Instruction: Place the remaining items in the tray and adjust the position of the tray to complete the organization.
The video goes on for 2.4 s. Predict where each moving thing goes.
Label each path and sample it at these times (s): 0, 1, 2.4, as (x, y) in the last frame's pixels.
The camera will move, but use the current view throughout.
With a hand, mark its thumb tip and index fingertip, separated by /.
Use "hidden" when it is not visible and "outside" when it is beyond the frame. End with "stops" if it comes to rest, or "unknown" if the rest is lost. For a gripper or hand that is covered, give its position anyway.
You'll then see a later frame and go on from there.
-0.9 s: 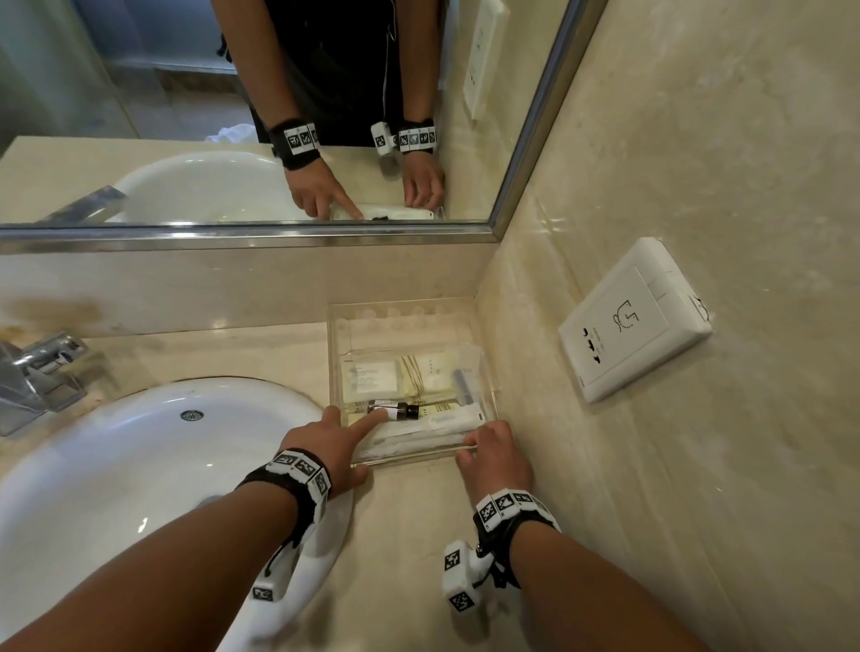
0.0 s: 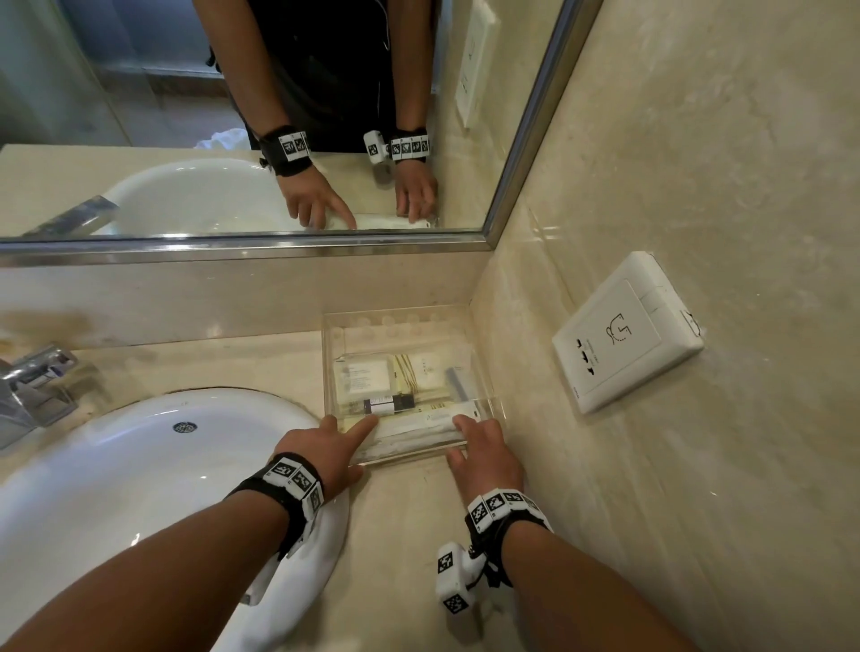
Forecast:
clear plastic amenity tray: (407, 397) (405, 381) (403, 362)
long white toiletry packet: (417, 426) (409, 415) (402, 390)
left hand: (370, 465)/(379, 413) (330, 446)/(348, 426) (344, 417)/(352, 381)
right hand: (453, 447)/(457, 421) (446, 432)/(451, 406) (444, 417)/(447, 384)

